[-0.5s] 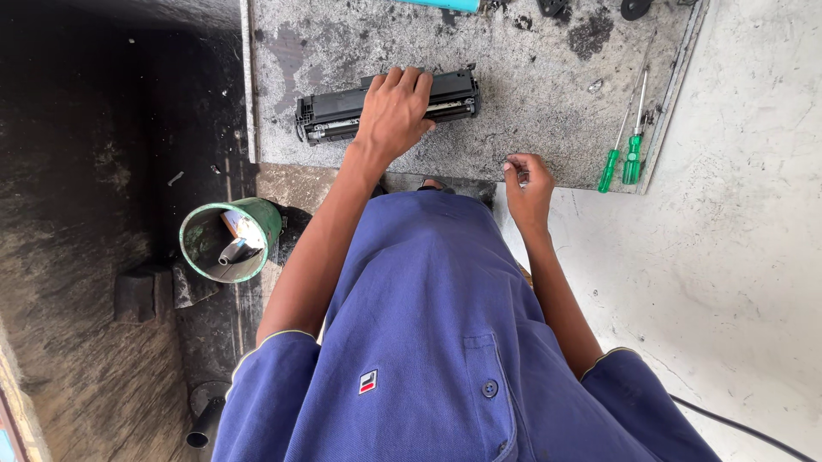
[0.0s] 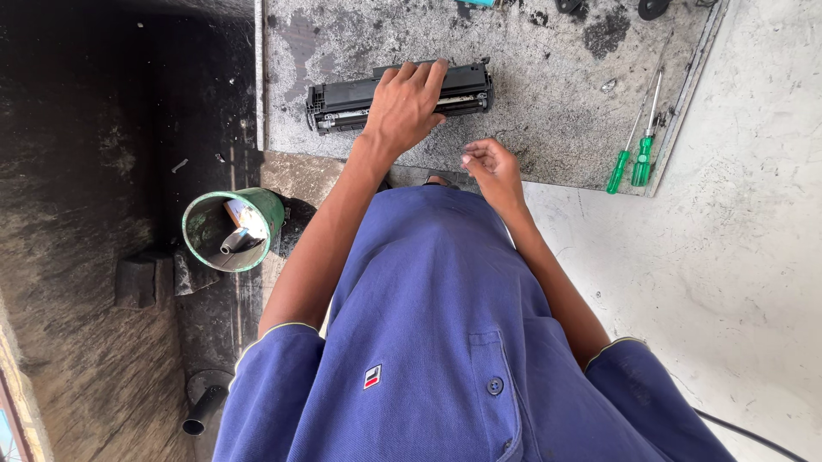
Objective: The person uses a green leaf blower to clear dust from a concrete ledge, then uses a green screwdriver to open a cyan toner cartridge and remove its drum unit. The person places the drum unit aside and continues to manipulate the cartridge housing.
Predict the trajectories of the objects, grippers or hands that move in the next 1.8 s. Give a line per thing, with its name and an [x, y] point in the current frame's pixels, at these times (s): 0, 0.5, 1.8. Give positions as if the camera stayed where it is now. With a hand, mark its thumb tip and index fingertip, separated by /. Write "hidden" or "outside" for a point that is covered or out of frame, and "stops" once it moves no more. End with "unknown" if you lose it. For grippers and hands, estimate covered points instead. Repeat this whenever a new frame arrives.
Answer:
black toner cartridge: [399, 98] [398, 97] [386, 108]
left hand: [442, 122]/[438, 68] [400, 108]/[398, 70] [388, 156]/[360, 111]
right hand: [464, 157]/[466, 147] [435, 130]/[439, 121] [406, 62]/[379, 74]

